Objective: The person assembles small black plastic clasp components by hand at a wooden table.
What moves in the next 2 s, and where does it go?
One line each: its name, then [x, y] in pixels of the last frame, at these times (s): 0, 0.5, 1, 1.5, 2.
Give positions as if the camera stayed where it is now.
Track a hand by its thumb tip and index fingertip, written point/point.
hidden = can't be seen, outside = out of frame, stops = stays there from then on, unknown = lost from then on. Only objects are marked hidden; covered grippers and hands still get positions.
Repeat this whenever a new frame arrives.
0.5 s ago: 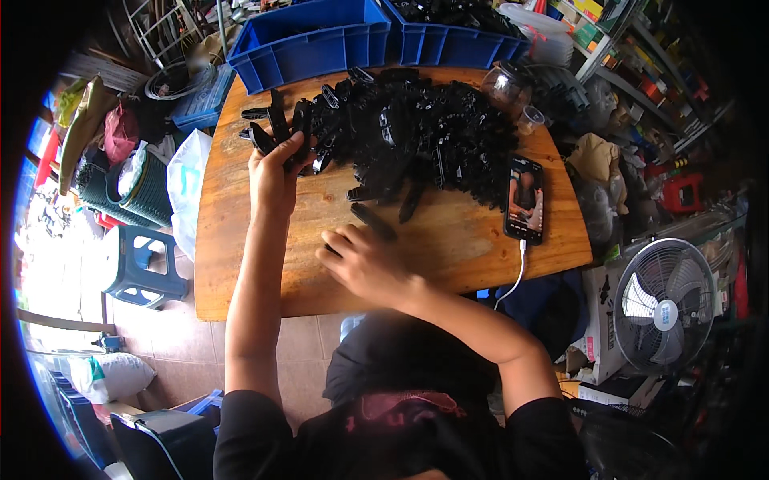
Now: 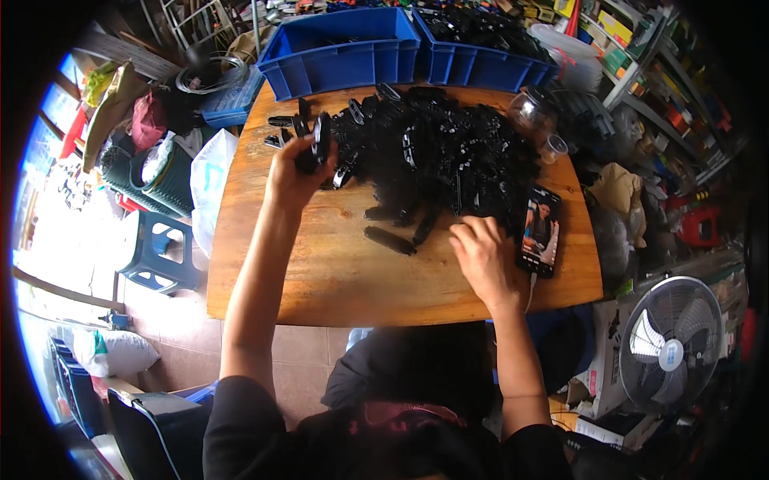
long black plastic clasp shell: [390, 240] [390, 240] [390, 240] [394, 206] [415, 232]
bunch of small black plastic parts: hidden [478, 213] [479, 246] stops
left hand: [306, 134]/[320, 132] [398, 108]/[395, 100] [369, 183]/[380, 177] [386, 200]/[402, 203] [411, 219]/[427, 227]
right hand: [455, 242]/[455, 234] [465, 234]/[466, 228] [488, 260]/[492, 250] [500, 263]/[503, 253] [499, 269]/[500, 262]

